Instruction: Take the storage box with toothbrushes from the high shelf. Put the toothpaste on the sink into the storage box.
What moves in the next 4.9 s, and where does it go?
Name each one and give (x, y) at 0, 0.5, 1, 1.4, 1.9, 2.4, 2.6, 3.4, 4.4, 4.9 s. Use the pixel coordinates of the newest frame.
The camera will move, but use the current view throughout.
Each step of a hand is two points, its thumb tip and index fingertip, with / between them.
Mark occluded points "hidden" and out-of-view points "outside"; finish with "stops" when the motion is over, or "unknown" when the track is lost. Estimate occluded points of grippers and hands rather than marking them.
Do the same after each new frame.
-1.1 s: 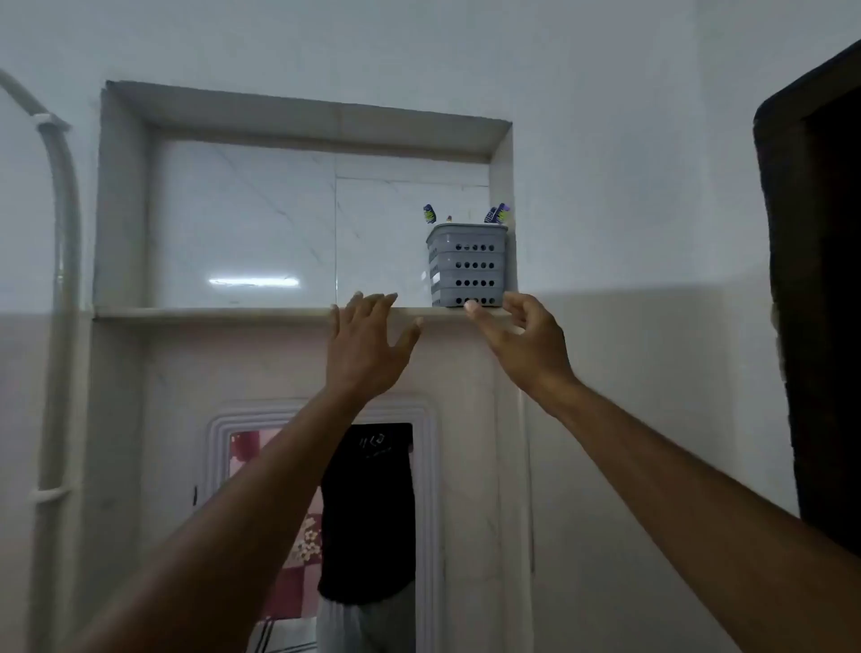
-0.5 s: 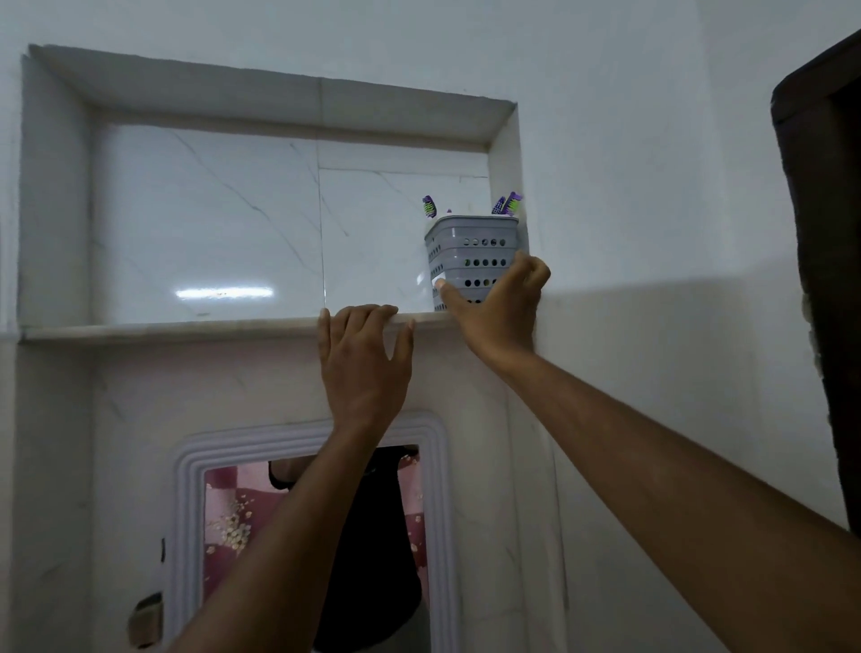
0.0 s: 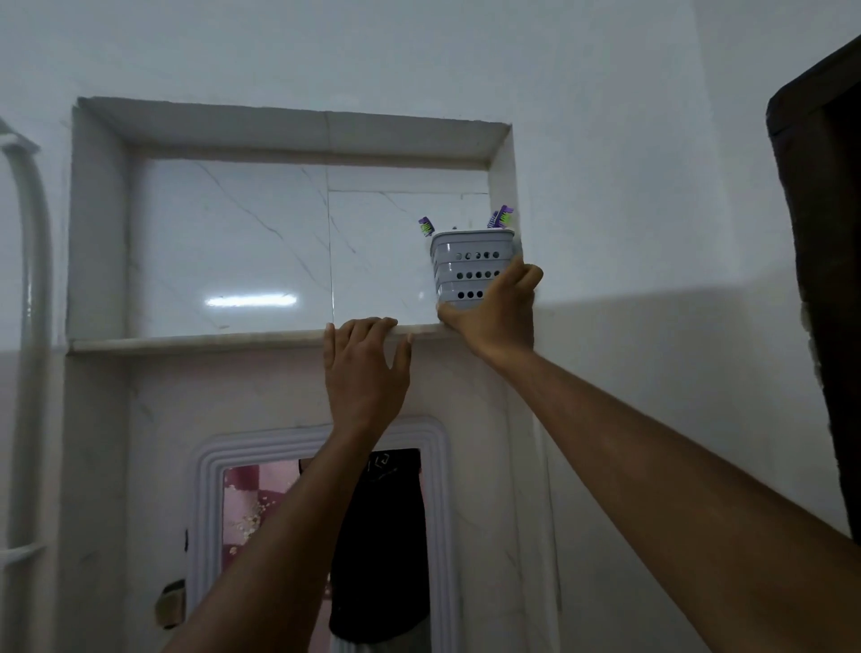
gray perforated toothbrush storage box: (475, 272) (529, 330) outside outside outside outside outside outside outside outside
left hand: (407, 336)/(392, 323) (447, 363)/(418, 346) outside outside outside outside outside outside outside outside
right hand: (436, 311)/(509, 262) (482, 341)/(567, 297) outside/(605, 640) outside outside outside outside outside outside outside

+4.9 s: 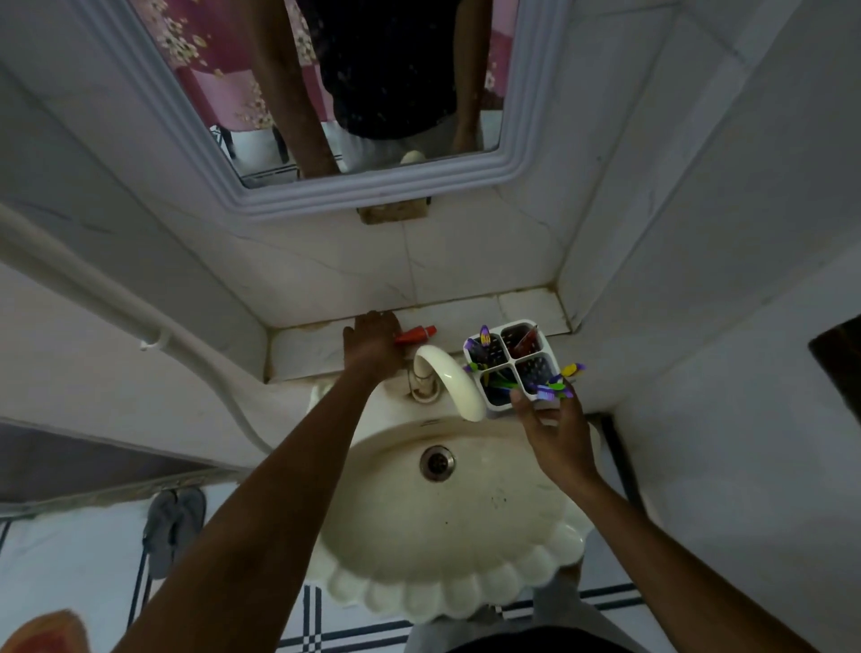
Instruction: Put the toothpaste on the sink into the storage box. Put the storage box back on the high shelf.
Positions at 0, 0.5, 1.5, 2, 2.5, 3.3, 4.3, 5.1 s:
gray perforated toothbrush storage box: (511, 368) (513, 371) (520, 372) (518, 374) (522, 368) outside hidden hidden
orange-red toothpaste tube with red cap: (404, 338) (429, 317) (511, 378) (498, 374) (501, 360) hidden hidden hidden
left hand: (421, 346)/(392, 335) (426, 334)/(418, 314) (503, 368)/(495, 352) (505, 349)/(474, 320) (469, 361)/(442, 332) outside unknown
right hand: (517, 391)/(539, 375) (533, 385)/(535, 380) (538, 385)/(538, 387) (503, 431)/(541, 385) (485, 407)/(552, 364) outside unknown

